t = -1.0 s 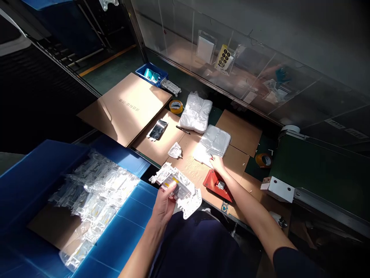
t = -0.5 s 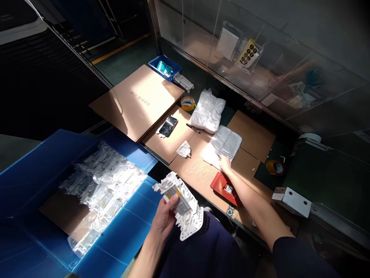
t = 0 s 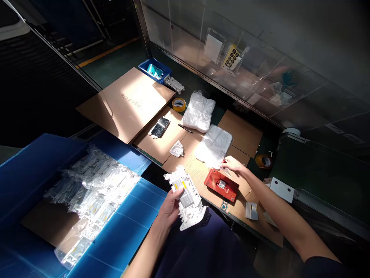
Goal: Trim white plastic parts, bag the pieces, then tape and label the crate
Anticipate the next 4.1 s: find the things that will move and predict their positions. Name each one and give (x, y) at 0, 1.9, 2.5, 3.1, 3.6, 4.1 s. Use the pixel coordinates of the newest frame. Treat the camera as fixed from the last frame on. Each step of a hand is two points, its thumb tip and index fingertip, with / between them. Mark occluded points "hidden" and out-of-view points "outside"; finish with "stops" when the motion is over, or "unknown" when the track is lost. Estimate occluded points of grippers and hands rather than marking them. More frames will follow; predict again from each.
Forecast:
white plastic housing with metal insert: (186, 198) (230, 216) (234, 209) (224, 214) (217, 216) (138, 253)
clear plastic bag: (213, 147) (237, 209) (234, 207) (225, 217) (220, 223) (138, 253)
left hand: (186, 189)/(188, 185) (231, 195)/(222, 192) (232, 213)/(222, 219) (218, 190)/(223, 194) (224, 222)/(215, 200) outside/(136, 272)
right hand: (219, 165)/(225, 168) (248, 239)/(242, 224) (237, 212)/(237, 213) (245, 230)/(239, 229) (242, 234)/(228, 214) (161, 251)/(164, 219)

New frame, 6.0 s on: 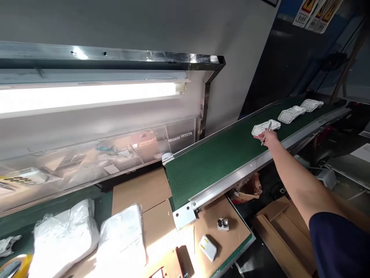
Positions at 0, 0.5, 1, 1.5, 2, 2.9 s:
white ribbed plastic housing: (266, 128) (214, 160) hidden hidden hidden hidden
slim trimming knife: (267, 134) (239, 174) outside outside outside outside
right hand: (265, 126)/(259, 132) (228, 181)/(229, 166) outside outside outside outside

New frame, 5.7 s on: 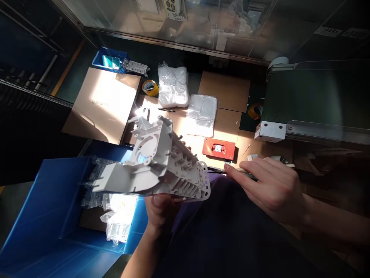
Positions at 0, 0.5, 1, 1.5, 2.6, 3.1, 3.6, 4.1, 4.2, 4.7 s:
white ribbed plastic housing: (165, 164) (180, 165) (200, 169) (206, 173) (184, 161) (173, 151) (166, 157) stops
slim trimming knife: (240, 173) (241, 156) (233, 160) (224, 166) (236, 147) (241, 172) (230, 173) (232, 174) (232, 174) (228, 173)
left hand: (157, 191)/(173, 167) (148, 147)/(178, 136) (179, 143)/(206, 140) (187, 146)/(207, 144) (176, 146)/(189, 146) (186, 154)/(171, 139) (185, 163)/(162, 141) (187, 162)/(165, 141) (187, 162)/(164, 141) (186, 158)/(158, 140)
right hand: (238, 174)/(230, 168) (245, 155)/(238, 154) (235, 175)/(214, 177) (234, 231)/(208, 204) (233, 149)/(229, 142) (226, 174)/(229, 151) (220, 181)/(226, 159) (221, 182)/(226, 159) (221, 182)/(226, 159) (215, 189)/(223, 164)

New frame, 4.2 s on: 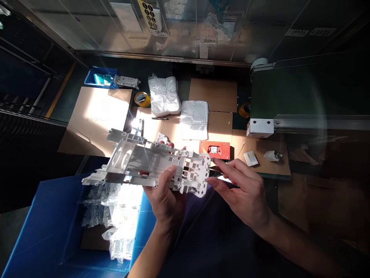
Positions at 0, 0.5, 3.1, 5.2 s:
white ribbed plastic housing: (155, 164) (155, 163) (217, 205) (221, 173)
slim trimming knife: (220, 172) (216, 172) (237, 154) hidden
left hand: (176, 166)/(153, 149) (175, 163)/(147, 148) (200, 170)/(218, 174) (216, 162)/(211, 154)
right hand: (210, 182)/(213, 160) (204, 189)/(211, 165) (228, 157)/(225, 160) unknown

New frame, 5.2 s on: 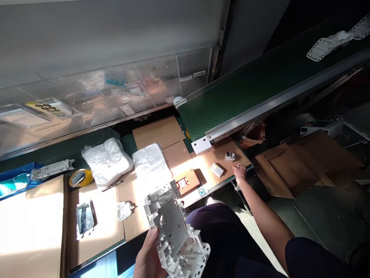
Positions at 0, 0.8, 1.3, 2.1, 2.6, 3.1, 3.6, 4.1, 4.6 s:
white ribbed plastic housing: (175, 232) (163, 257) (159, 254) (167, 259) (171, 251) (164, 236) (158, 239) (165, 245) (170, 232)
slim trimming knife: hidden (206, 218) (209, 218) hidden hidden hidden hidden (179, 216) (186, 220)
gray metal block with yellow strips: (217, 169) (217, 169) (217, 169) (217, 169) (217, 169) (186, 200) (148, 240) (148, 242) (158, 234)
thin stick: hidden (175, 209) (176, 211) (207, 170) stops
left hand: (160, 229)/(162, 213) (146, 258)/(155, 234) (156, 266)/(159, 238) (146, 246)/(154, 232) (150, 239)/(159, 233) (149, 234)/(163, 219) (142, 236)/(158, 220) (139, 231)/(163, 216) (178, 238)/(156, 212)

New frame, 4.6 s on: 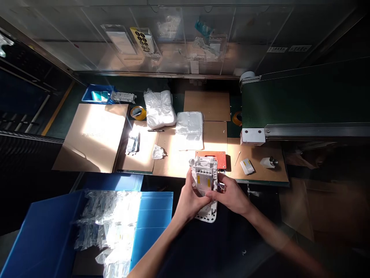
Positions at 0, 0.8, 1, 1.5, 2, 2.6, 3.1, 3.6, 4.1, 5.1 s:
white ribbed plastic housing: (205, 187) (208, 186) (206, 186) (206, 188) (207, 191) (208, 190) (207, 192) (197, 189) (205, 197) (198, 185)
slim trimming knife: (221, 187) (224, 186) (222, 185) (221, 187) (222, 190) (223, 191) (223, 191) hidden hidden (244, 199)
gray metal block with yellow strips: (203, 182) (207, 178) (207, 176) (207, 182) (206, 186) (211, 190) (210, 190) (198, 177) (214, 186) hidden
small black square fan: (223, 175) (223, 175) (223, 175) (223, 175) (223, 175) (223, 175) (223, 175) (223, 175) (224, 175) (215, 189)
left hand: (214, 195)/(197, 165) (215, 193)/(200, 166) (215, 191)/(198, 165) (215, 194)/(198, 168) (215, 196)/(198, 171) (215, 196)/(200, 174) (216, 196)/(199, 174) (200, 188)/(195, 175) (205, 191)/(201, 181) (202, 188)/(197, 184)
right hand: (207, 192)/(206, 177) (210, 189)/(210, 178) (209, 188)/(207, 176) (209, 191)/(208, 179) (211, 192)/(210, 182) (210, 194)/(209, 182) (210, 194)/(208, 184) (230, 172)/(230, 173) (224, 174)/(225, 174) (224, 192)/(226, 171)

